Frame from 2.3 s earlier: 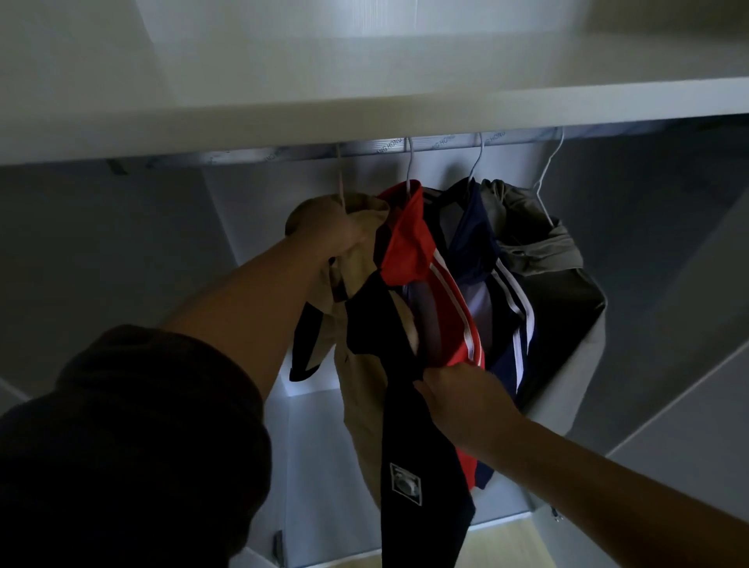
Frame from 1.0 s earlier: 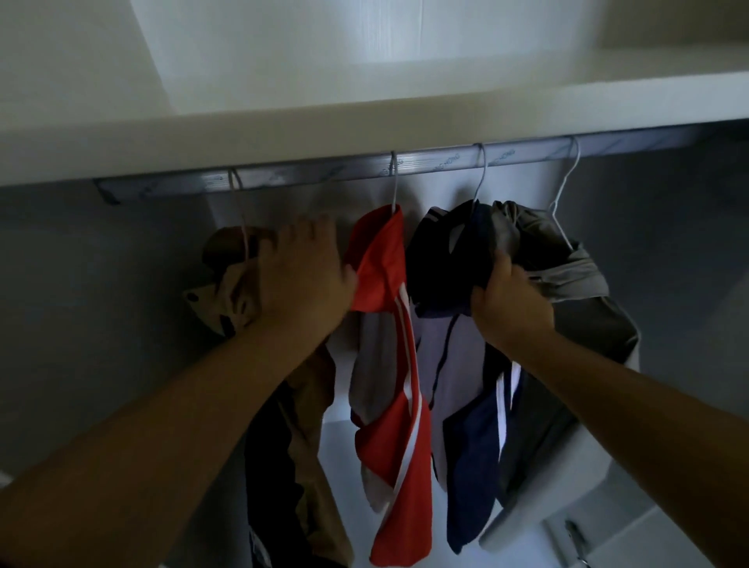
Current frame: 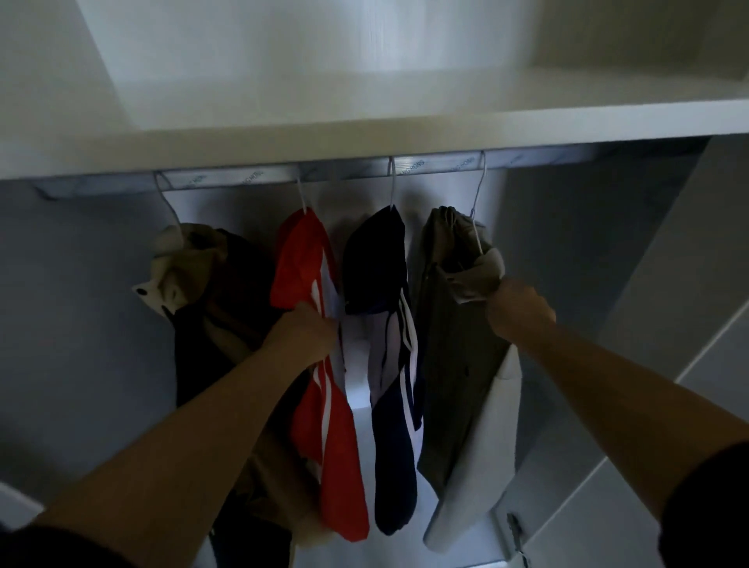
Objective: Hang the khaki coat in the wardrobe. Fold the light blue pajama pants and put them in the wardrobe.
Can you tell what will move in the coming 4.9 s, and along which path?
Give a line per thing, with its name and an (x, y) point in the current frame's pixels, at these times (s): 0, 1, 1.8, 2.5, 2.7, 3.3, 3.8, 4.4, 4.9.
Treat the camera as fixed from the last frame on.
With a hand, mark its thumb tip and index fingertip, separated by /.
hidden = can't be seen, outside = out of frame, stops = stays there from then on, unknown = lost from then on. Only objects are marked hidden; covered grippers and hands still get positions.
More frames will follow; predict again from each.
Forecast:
red jacket with white stripes on a hanger: (320, 369) (356, 538) hidden hidden hidden hidden hidden hidden hidden
olive and grey jacket on a hanger: (470, 363) (529, 455) hidden hidden hidden hidden hidden hidden hidden
left hand: (328, 318)/(314, 325) outside unknown
right hand: (497, 298)/(503, 294) outside unknown

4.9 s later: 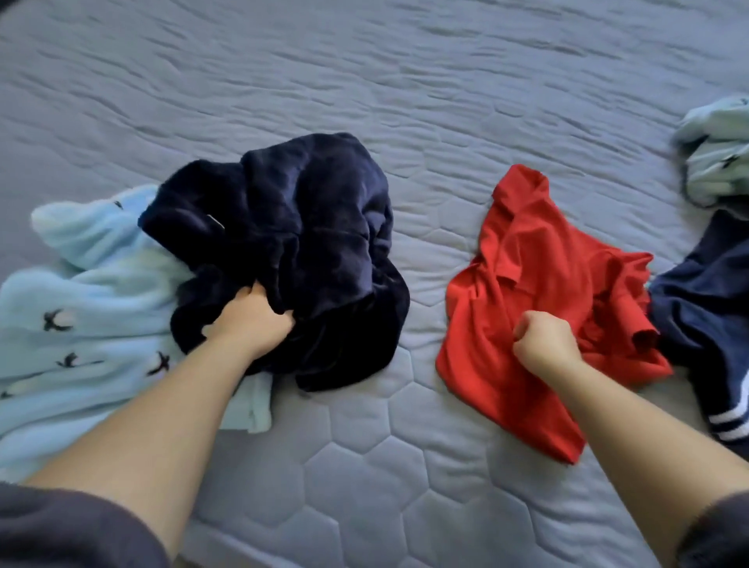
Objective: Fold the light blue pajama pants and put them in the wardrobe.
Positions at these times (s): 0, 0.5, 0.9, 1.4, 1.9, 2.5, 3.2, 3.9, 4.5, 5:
dark navy fleece garment: (298, 258) (287, 258) (141, 232) stops
red shirt: (544, 310) (545, 306) (323, 201) (321, 129) stops
navy track pants with white stripes: (708, 322) (708, 322) (708, 322) (708, 322) (701, 348) (674, 357) (527, 367) (508, 350) (299, 228) (352, 318)
light blue pajama pants: (716, 150) (716, 150) (716, 150) (716, 150) (716, 150) (716, 150) (704, 302) (742, 302) (394, 309) (499, 346)
left hand: (294, 303)/(263, 278) (288, 316)/(262, 280) (270, 375)/(250, 318) (513, 449)/(477, 376) (692, 448)/(647, 352) (699, 435)/(638, 341) (559, 325)/(536, 299) (589, 344)/(579, 327) (297, 253)/(295, 246) (437, 365)/(413, 304)
right hand: (521, 343)/(516, 330) (507, 354)/(502, 339) (280, 243)/(241, 230) (673, 361)/(656, 307) outside outside/(729, 331) (614, 310)/(610, 264) outside (409, 299)/(407, 301) (592, 413)/(580, 384)

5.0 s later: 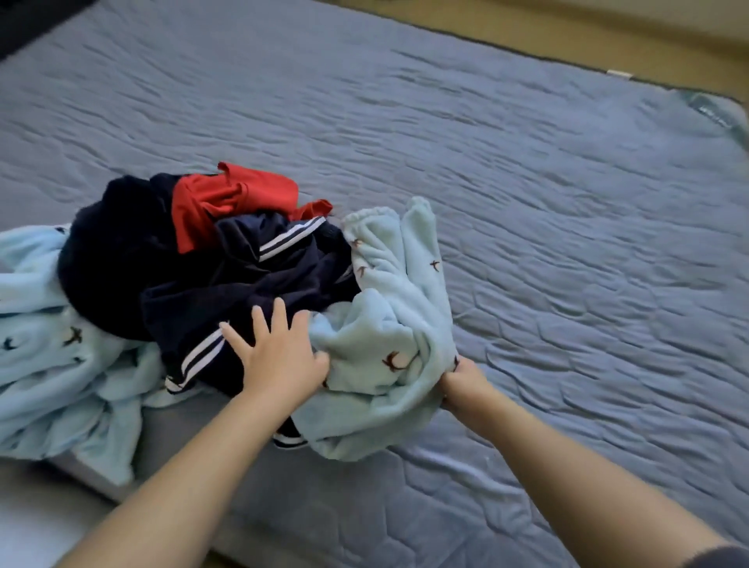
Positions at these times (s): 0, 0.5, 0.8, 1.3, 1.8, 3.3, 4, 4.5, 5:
light blue pajama pants: (380, 340) (665, 471) outside outside outside outside outside outside outside
left hand: (316, 346)/(305, 307) outside unknown
right hand: (421, 378)/(413, 359) outside unknown

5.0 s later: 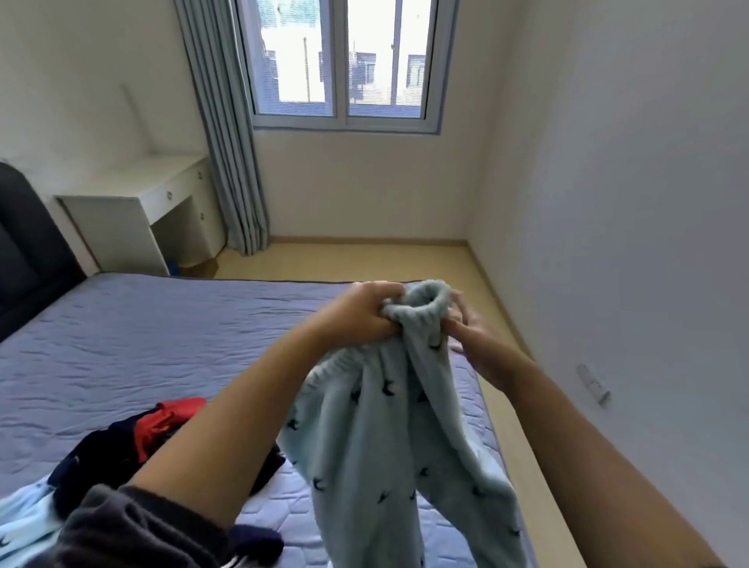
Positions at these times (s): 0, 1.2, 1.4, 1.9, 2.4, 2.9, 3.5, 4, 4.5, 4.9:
light blue pajama pants: (392, 427) (400, 352) (399, 350) (395, 359) (384, 351) (379, 340) (365, 265) (354, 317) (362, 323) (346, 313)
left hand: (396, 321)/(400, 312) (226, 201)/(263, 220) (241, 247)/(249, 271) (233, 250)/(219, 245) (211, 232)/(210, 246) (203, 203)/(211, 203) (168, 13)/(195, 21) (166, 154)/(175, 160) (182, 96)/(191, 105) (309, 118)/(310, 112)
right hand: (426, 324)/(424, 301) (613, 205)/(589, 211) (620, 199)/(613, 203) (578, 213)/(607, 211) (554, 238)/(579, 233) (533, 196)/(543, 198) (560, 26)/(534, 31) (507, 163)/(495, 159) (509, 140)/(537, 118) (387, 154)/(375, 139)

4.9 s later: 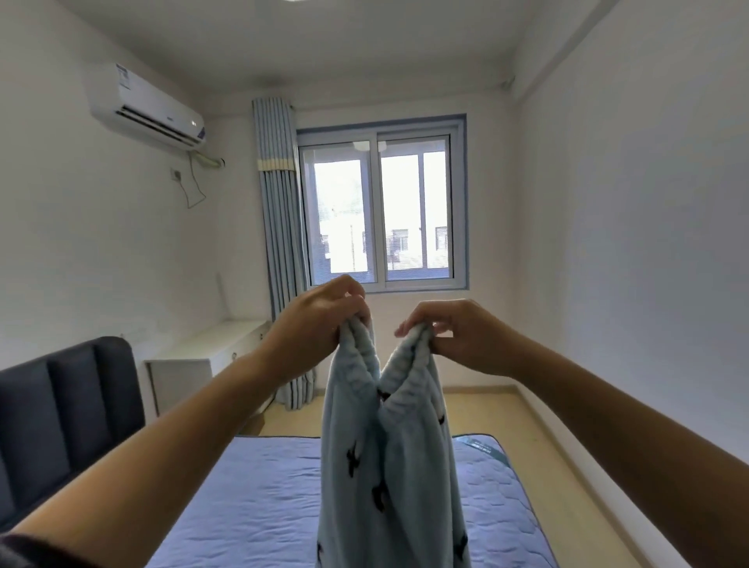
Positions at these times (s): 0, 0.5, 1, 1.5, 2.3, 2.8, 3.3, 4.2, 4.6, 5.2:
light blue pajama pants: (389, 463) (386, 477) (403, 492) (434, 505) (451, 525) (445, 511) (425, 528) (438, 529) (424, 536) (452, 518)
left hand: (361, 323)/(362, 321) (386, 346)/(381, 344) (393, 436)/(400, 418) (381, 467)/(376, 451) (413, 538)/(414, 516) (377, 440)/(393, 424) (353, 442)/(366, 437) (370, 486)/(375, 469) (356, 489)/(375, 471) (380, 481)/(396, 421)
right hand: (412, 341)/(403, 332) (403, 368)/(396, 359) (419, 366)/(410, 357) (477, 390)/(462, 384) (482, 415)/(469, 410) (491, 415)/(495, 409) (479, 441)/(443, 431) (492, 405)/(495, 411) (486, 421)/(492, 425) (480, 394)/(492, 405)

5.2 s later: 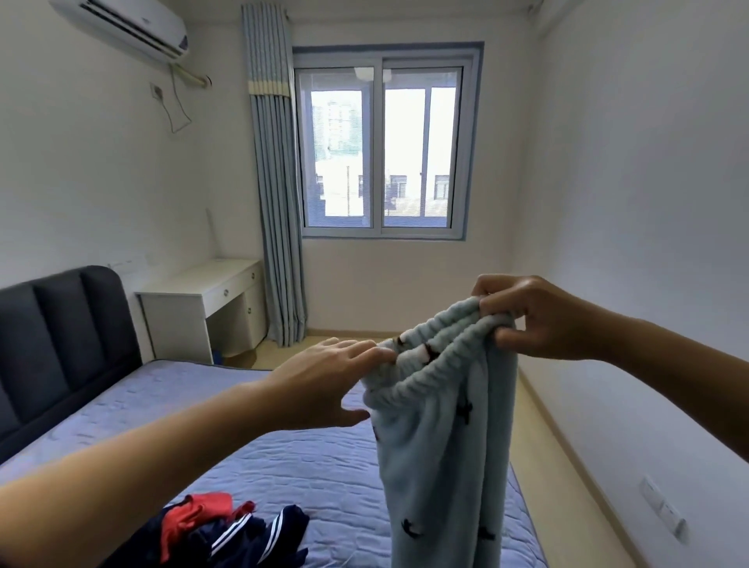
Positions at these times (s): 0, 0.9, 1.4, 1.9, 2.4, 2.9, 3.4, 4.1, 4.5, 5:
light blue pajama pants: (445, 445) (489, 417) (481, 410) (476, 405) (432, 400) (403, 390) (414, 362) (430, 340) (432, 282) (428, 272)
left hand: (375, 410)/(395, 356) (433, 360)/(425, 359) (408, 319)/(406, 321) (402, 317)/(420, 310) (363, 278)/(378, 261) (365, 280)/(376, 271) (329, 256)/(335, 247) (367, 209)/(375, 207) (386, 106)/(389, 96) (380, 119)/(376, 111)
right hand: (483, 334)/(494, 344) (542, 290)/(553, 301) (557, 310)/(567, 321) (559, 315)/(564, 322) (525, 365)/(543, 376) (478, 355)/(507, 356) (493, 252)/(491, 249) (513, 194)/(515, 224) (521, 90)/(508, 120) (474, 118)/(482, 111)

